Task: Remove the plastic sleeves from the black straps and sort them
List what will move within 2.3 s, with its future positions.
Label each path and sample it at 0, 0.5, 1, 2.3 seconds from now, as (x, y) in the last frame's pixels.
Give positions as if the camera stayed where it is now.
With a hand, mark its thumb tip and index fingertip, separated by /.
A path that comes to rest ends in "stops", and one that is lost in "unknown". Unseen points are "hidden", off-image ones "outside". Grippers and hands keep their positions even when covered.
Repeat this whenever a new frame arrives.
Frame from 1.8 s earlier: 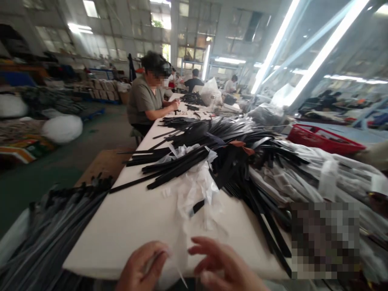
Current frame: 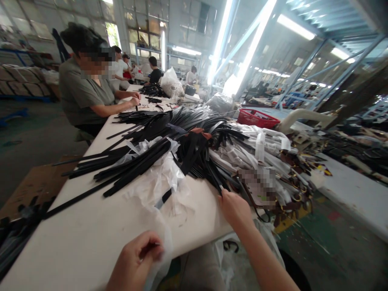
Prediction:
translucent plastic sleeve: (162, 247) (157, 256) (150, 274) (157, 261)
black strap: (216, 183) (185, 202) (199, 195) (192, 197)
left hand: (160, 245)/(159, 254) (159, 249)/(156, 238) (155, 256)/(155, 235) (166, 249)/(163, 233)
right hand: (222, 197)/(224, 200) (173, 275)/(171, 268) (177, 222)/(180, 226) (163, 246)/(175, 254)

